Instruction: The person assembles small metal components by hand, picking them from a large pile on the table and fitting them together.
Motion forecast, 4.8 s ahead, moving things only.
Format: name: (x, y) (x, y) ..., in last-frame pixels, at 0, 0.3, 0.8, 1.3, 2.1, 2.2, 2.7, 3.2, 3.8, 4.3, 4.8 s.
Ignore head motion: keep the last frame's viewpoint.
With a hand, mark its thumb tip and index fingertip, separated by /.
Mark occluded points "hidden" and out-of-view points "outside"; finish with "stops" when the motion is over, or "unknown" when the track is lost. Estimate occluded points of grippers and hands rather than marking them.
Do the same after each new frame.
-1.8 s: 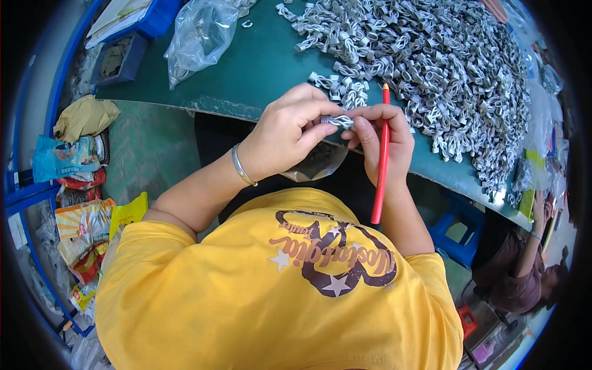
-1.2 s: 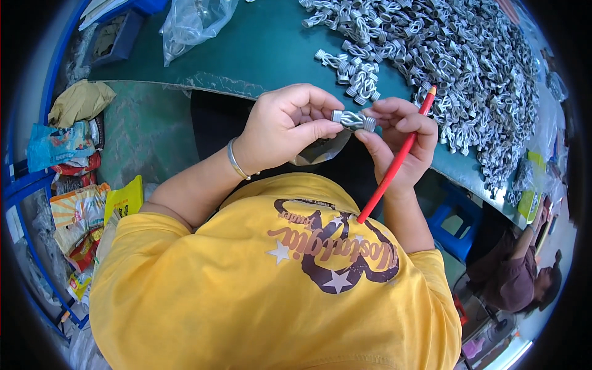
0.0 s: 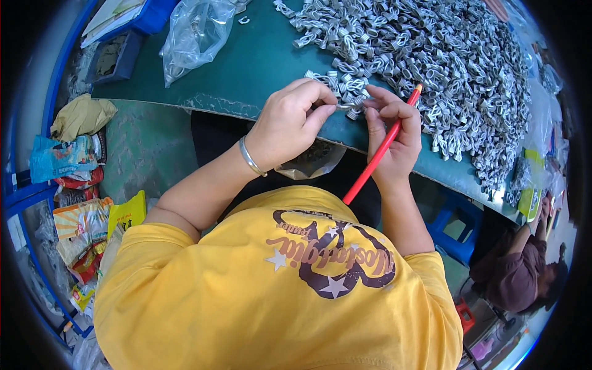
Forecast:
red grease pencil: (383, 146) (386, 146) (382, 165) (374, 177) (397, 147) (396, 151) (396, 157) (387, 160) (378, 132) (384, 156) (385, 156)
small silver metal component: (349, 106) (344, 109) (349, 128) (329, 151) hidden hidden hidden hidden hidden hidden hidden
small silver metal component: hidden hidden hidden hidden (352, 120) (352, 123) (356, 124) (348, 131) hidden hidden hidden
small silver metal component: hidden hidden hidden hidden hidden hidden (357, 103) (357, 103) (355, 108) (341, 124) (341, 128)
left hand: (327, 106)/(329, 100) (333, 112)/(333, 94) (327, 135)/(332, 116) (316, 149)/(319, 138) (340, 129)/(342, 121) (339, 129)/(343, 119) (334, 130)/(340, 115) (329, 135)/(335, 122) (319, 145)/(325, 133) (326, 132)/(325, 113) unknown
right hand: (368, 110)/(382, 110) (363, 111)/(378, 111) (352, 141)/(383, 141) (345, 152)/(373, 155) (371, 116)/(390, 119) (366, 125)/(387, 123) (366, 138)/(399, 136) (355, 143)/(390, 139) (366, 119)/(381, 119) (358, 130)/(378, 128) (362, 129)/(379, 130)

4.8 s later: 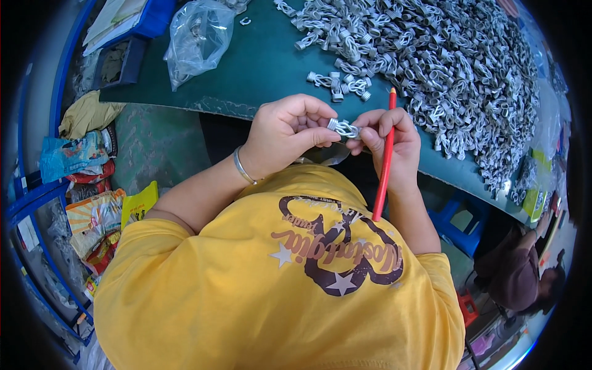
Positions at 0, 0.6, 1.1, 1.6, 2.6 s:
red grease pencil: (386, 156) (375, 164) (375, 142) (381, 152) (383, 156)
small silver metal component: (343, 129) (339, 145) hidden hidden hidden
small silver metal component: (321, 80) (321, 80) (323, 86) (343, 116) (346, 128)
right hand: (364, 130)/(380, 131) (341, 154)/(374, 149) (356, 117)/(373, 121) (362, 120)/(382, 124) (353, 138)/(388, 138)

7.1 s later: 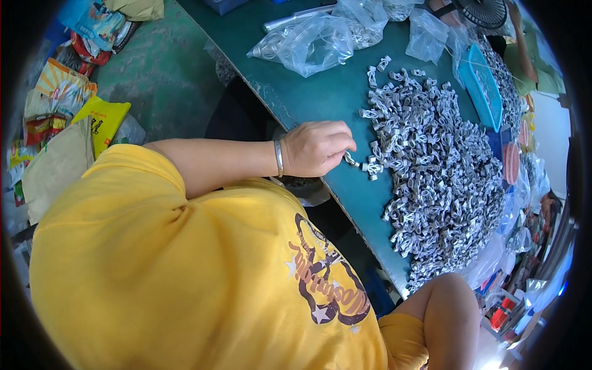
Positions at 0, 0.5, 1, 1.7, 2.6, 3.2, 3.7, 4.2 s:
red grease pencil: hidden (397, 226) (382, 214) (382, 214) (389, 207) (221, 89) (186, 81) (183, 65)
small silver metal component: (350, 158) (366, 113) (370, 14) hidden hidden hidden hidden hidden
small silver metal component: hidden hidden hidden hidden (392, 97) outside hidden hidden
left hand: (343, 150)/(351, 147) (361, 116)/(367, 111) (366, 19)/(371, 15) (364, 115)/(373, 113) (399, 82)/(402, 67) outside outside outside

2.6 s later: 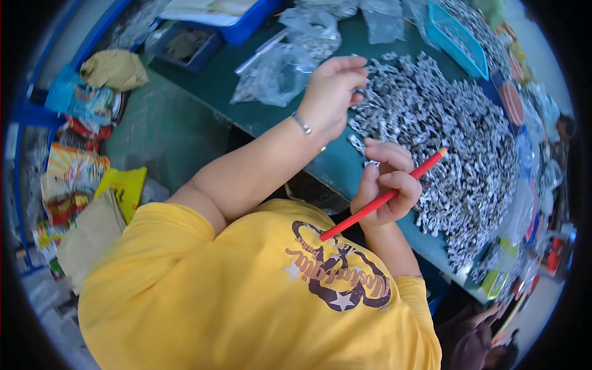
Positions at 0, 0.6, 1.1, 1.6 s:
red grease pencil: (385, 196) (203, 154) (179, 152) (173, 140)
small silver metal component: (361, 92) (210, 21) hidden hidden
left hand: (361, 77)/(360, 60) (193, 9)/(189, 3) (170, 25)/(166, 22) (161, 36)/(157, 35)
right hand: (365, 165)/(383, 177) (179, 157)/(183, 165) (164, 156)/(159, 160) (159, 143)/(155, 148)

